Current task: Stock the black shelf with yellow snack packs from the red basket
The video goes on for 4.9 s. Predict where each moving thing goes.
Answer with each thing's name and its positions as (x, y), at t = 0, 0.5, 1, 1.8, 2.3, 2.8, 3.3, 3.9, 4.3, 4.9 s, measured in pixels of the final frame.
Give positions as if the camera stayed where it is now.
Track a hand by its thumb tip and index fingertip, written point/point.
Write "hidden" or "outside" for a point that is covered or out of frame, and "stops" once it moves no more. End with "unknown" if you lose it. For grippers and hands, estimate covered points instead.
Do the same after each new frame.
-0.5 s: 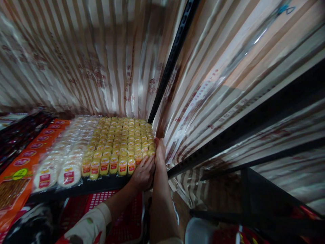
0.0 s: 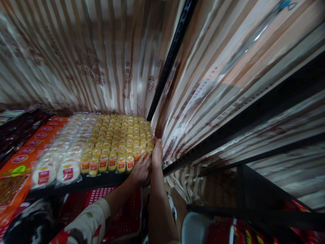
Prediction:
yellow snack pack with red label: hidden hidden hidden (150, 157) (150, 157) (150, 157) (148, 165) (154, 160) stops
left hand: (152, 170)/(157, 161) (153, 171)/(156, 161) (153, 172)/(157, 160) (136, 212)/(140, 200) (121, 233)/(132, 219) (114, 226)/(123, 218) (125, 201)/(134, 193) (149, 173)/(154, 168) (151, 172)/(155, 170) (123, 183)/(129, 176)

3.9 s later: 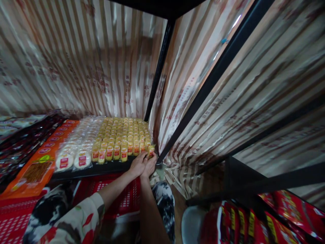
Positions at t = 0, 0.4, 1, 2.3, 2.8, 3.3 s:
left hand: (147, 159)/(151, 155) (148, 158)/(152, 156) (126, 167)/(131, 162) (125, 164)/(129, 155) (126, 164)/(129, 155) (127, 172)/(132, 165)
right hand: (149, 157)/(152, 153) (149, 157)/(151, 152) (147, 158)/(153, 152) (133, 160)/(131, 153) (133, 161)/(131, 153) (138, 168)/(135, 160)

